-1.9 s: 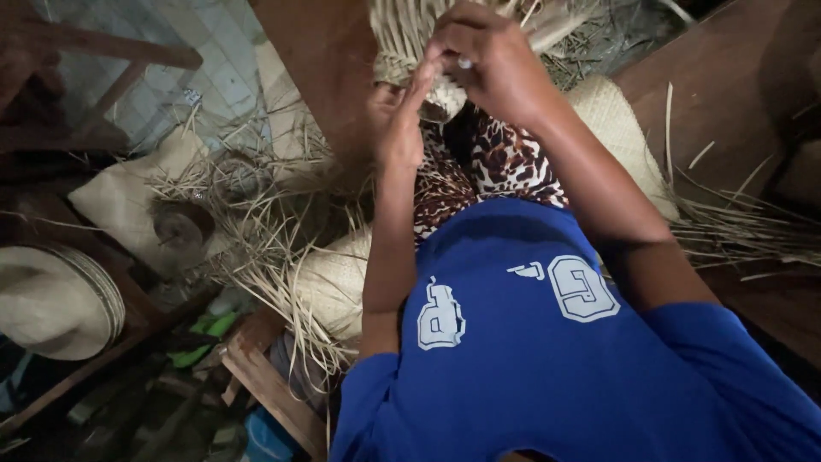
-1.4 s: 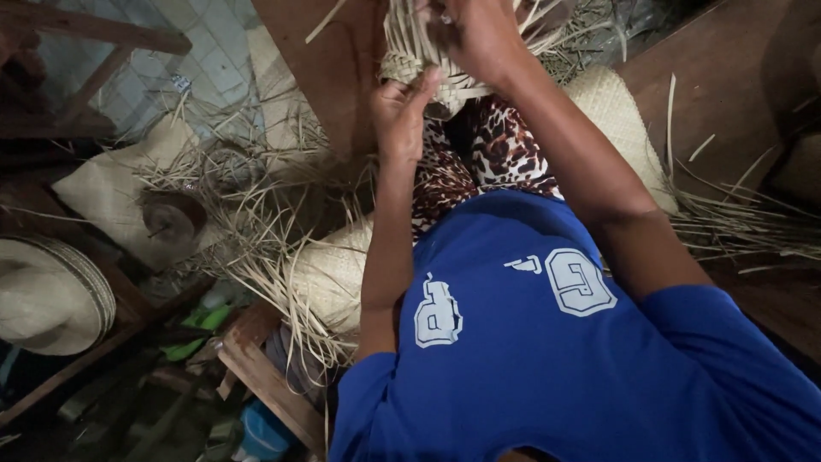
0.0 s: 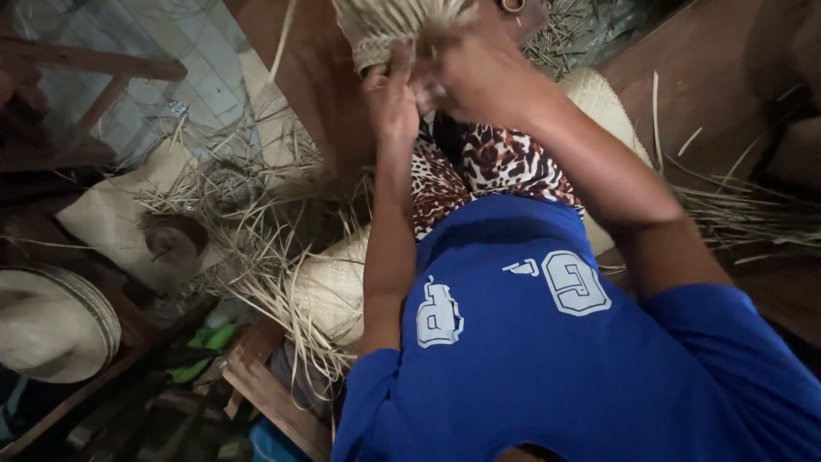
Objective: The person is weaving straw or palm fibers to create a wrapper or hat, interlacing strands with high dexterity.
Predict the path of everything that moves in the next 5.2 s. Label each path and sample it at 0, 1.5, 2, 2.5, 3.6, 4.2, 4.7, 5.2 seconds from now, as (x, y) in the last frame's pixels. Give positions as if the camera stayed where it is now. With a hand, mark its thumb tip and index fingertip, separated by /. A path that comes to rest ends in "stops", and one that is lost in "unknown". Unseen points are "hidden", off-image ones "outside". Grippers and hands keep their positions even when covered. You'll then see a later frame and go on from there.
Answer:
partly woven straw piece with loose strands: (395, 23) (373, 26) (364, 28) (377, 35) (394, 22) (392, 31) (403, 34) (398, 38)
lilac pen-shaped weaving tool: (436, 90) (506, 63) (477, 46) (475, 43) (507, 69) (514, 75) (512, 84) (505, 89)
left hand: (401, 62)/(401, 71) (421, 75)/(406, 43) (422, 76)/(420, 59) (431, 80)/(427, 67) (400, 85)/(389, 64) (408, 103)/(360, 73) (425, 108)/(388, 73) (431, 107)/(402, 75)
right hand: (432, 99)/(430, 91) (488, 21)/(486, 19) (430, 40)/(434, 15) (435, 31)/(433, 20) (449, 70)/(449, 63) (458, 84)/(456, 82) (456, 79)/(461, 74) (469, 78)/(468, 68)

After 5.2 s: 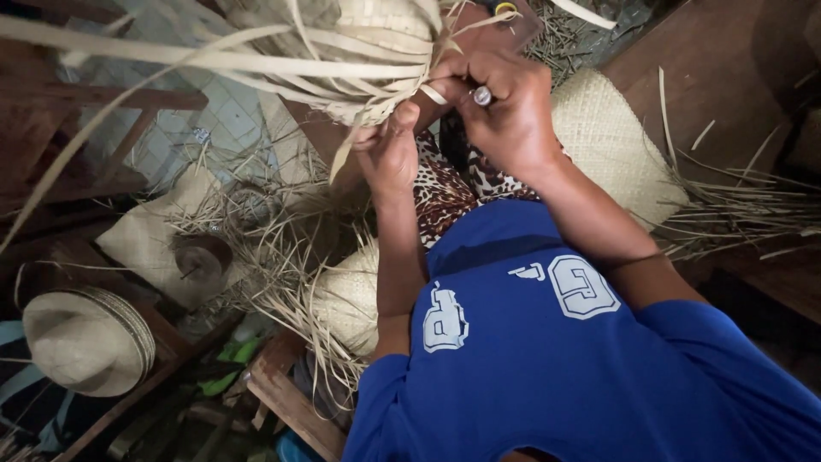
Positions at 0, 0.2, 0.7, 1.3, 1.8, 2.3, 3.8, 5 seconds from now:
partly woven straw piece with loose strands: (372, 54) (368, 56) (370, 56) (370, 51) (374, 52) (371, 56) (390, 59) (381, 51)
lilac pen-shaped weaving tool: (481, 95) (471, 108) (472, 107) (486, 102) (494, 104) (501, 111) hidden (456, 64)
left hand: (414, 117)/(381, 89) (414, 117)/(379, 90) (405, 117)/(372, 93) (390, 125)/(353, 104) (389, 132)/(349, 105) (400, 137)/(344, 126) (414, 102)/(391, 75) (395, 93)/(386, 89)
right hand: (444, 87)/(441, 78) (446, 87)/(443, 78) (433, 86)/(445, 82) (427, 103)/(429, 102) (435, 106)/(442, 111) (438, 106)/(441, 104) (417, 32)/(394, 25) (423, 64)/(422, 61)

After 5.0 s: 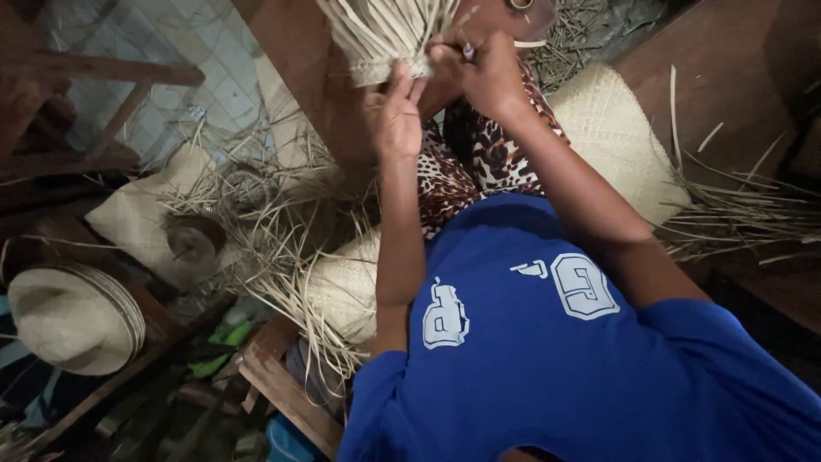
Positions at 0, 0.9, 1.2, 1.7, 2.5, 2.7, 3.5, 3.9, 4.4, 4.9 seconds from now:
partly woven straw piece with loose strands: (390, 36) (355, 37) (321, 37) (334, 44) (344, 31) (352, 29) (367, 44) (372, 52) (372, 52) (355, 52)
lilac pen-shaped weaving tool: (468, 53) (482, 76) (543, 48) (466, 58) (470, 79) (493, 74) (513, 82) (510, 89) (515, 94) (514, 84)
left hand: (403, 81)/(394, 77) (407, 85)/(402, 82) (382, 80)/(346, 39) (414, 87)/(413, 62) (413, 89)/(408, 72) (403, 89)/(408, 90) (394, 117)/(343, 84) (397, 126)/(335, 91) (397, 137)/(376, 123) (419, 134)/(376, 126)
right hand: (434, 51)/(433, 49) (452, 43)/(444, 33) (475, 52)/(481, 34) (404, 56)/(410, 30) (437, 43)/outside (438, 41)/(445, 21) (443, 104)/(445, 89) (440, 115)/(440, 106) (441, 122)/(444, 111) (451, 87)/(449, 85)

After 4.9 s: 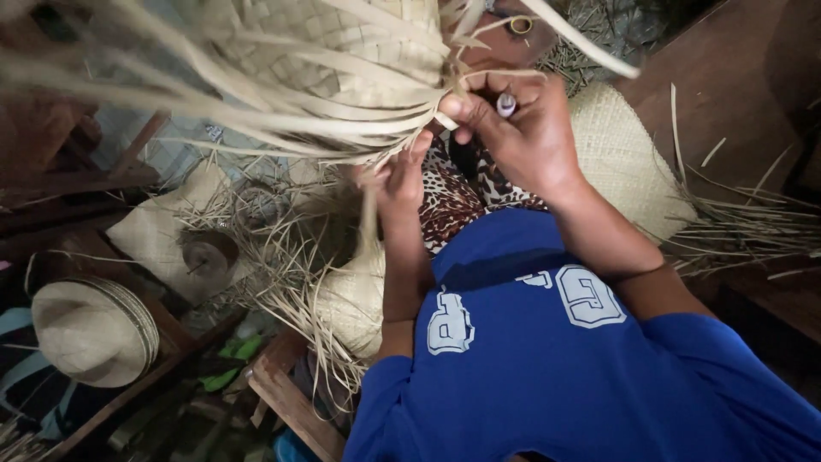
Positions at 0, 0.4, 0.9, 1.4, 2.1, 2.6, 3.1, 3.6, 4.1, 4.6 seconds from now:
partly woven straw piece with loose strands: (359, 74) (365, 69) (356, 67) (364, 68) (367, 71) (382, 61) (385, 63) (384, 68) (384, 69) (405, 42)
lilac pen-shaped weaving tool: (505, 103) (505, 95) (498, 100) (497, 95) (489, 96) (446, 59) (421, 93) (434, 89) (447, 85) (461, 80)
left hand: (420, 149)/(379, 142) (411, 136)/(402, 146) (412, 136)/(381, 125) (409, 135)/(377, 118) (410, 124)/(397, 114) (382, 107)/(375, 98) (386, 104)/(380, 92) (400, 106)/(383, 106) (399, 107)/(384, 91) (404, 88)/(404, 78)
right hand: (447, 105)/(445, 104) (442, 105)/(444, 98) (438, 112)/(436, 101) (437, 114)/(434, 101) (432, 99)/(434, 97) (420, 59)/(404, 46) (398, 92)/(392, 90) (412, 67)/(407, 73) (397, 55)/(391, 52) (426, 74)/(424, 60)

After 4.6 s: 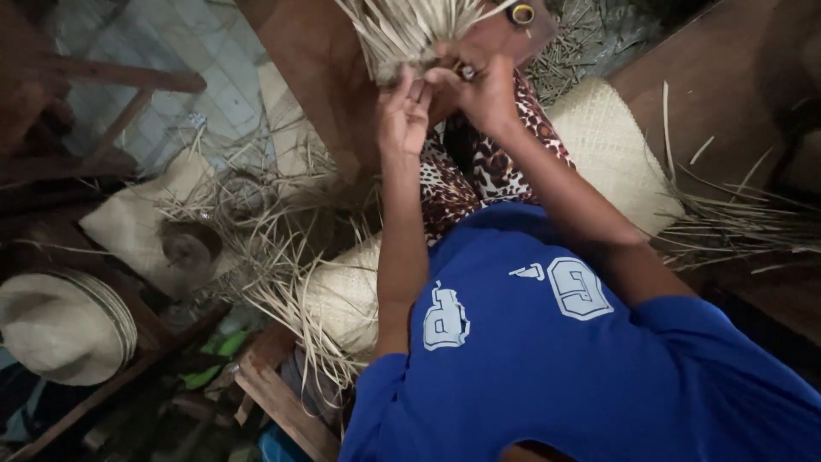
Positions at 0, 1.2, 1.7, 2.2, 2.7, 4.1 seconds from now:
partly woven straw piece with loose strands: (410, 31) (402, 38) (405, 40) (408, 45) (417, 35) (440, 50)
lilac pen-shaped weaving tool: (467, 73) hidden (475, 83) (491, 74) (485, 90) (511, 83)
left hand: (407, 79)/(407, 69) (435, 87)/(430, 76) (431, 85)/(430, 73) (440, 84)/(448, 67) (434, 85)/(441, 70) (441, 110)/(431, 71)
right hand: (431, 65)/(430, 50) (442, 42)/(448, 48) (439, 79)/(440, 69) (466, 63)/(465, 54) (470, 55)/(464, 47) (475, 99)/(477, 95)

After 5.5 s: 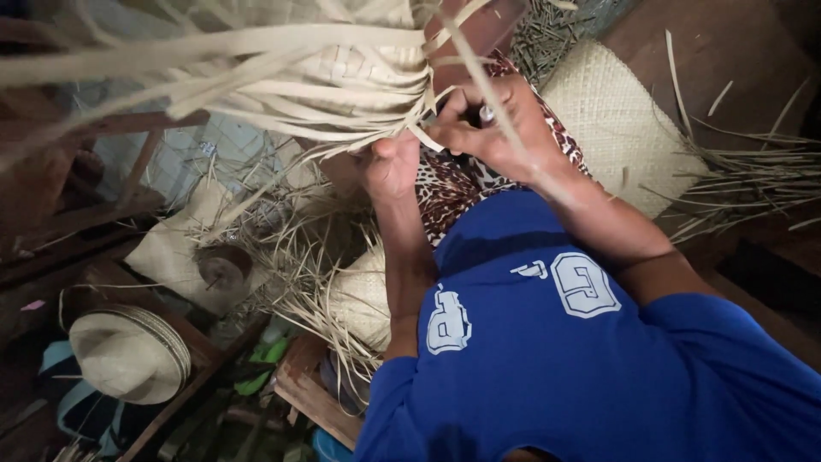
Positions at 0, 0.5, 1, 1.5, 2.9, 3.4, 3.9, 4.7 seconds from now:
lilac pen-shaped weaving tool: (486, 114) (489, 115) (492, 117) hidden (483, 97) (480, 91) (490, 91) (478, 122)
left hand: (391, 150)/(346, 101) (397, 160)/(342, 107) (396, 164)/(353, 119) (389, 158)/(347, 147) (400, 132)/(355, 132) (394, 136)/(356, 128) (403, 134)/(386, 131) (395, 133)/(369, 118)
right hand: (434, 137)/(439, 133) (439, 142)/(453, 136) (437, 145)/(451, 139) (439, 138)/(439, 129) (427, 111)/(431, 110) (428, 118)/(429, 113) (435, 117)/(437, 111) (437, 109)/(427, 105)

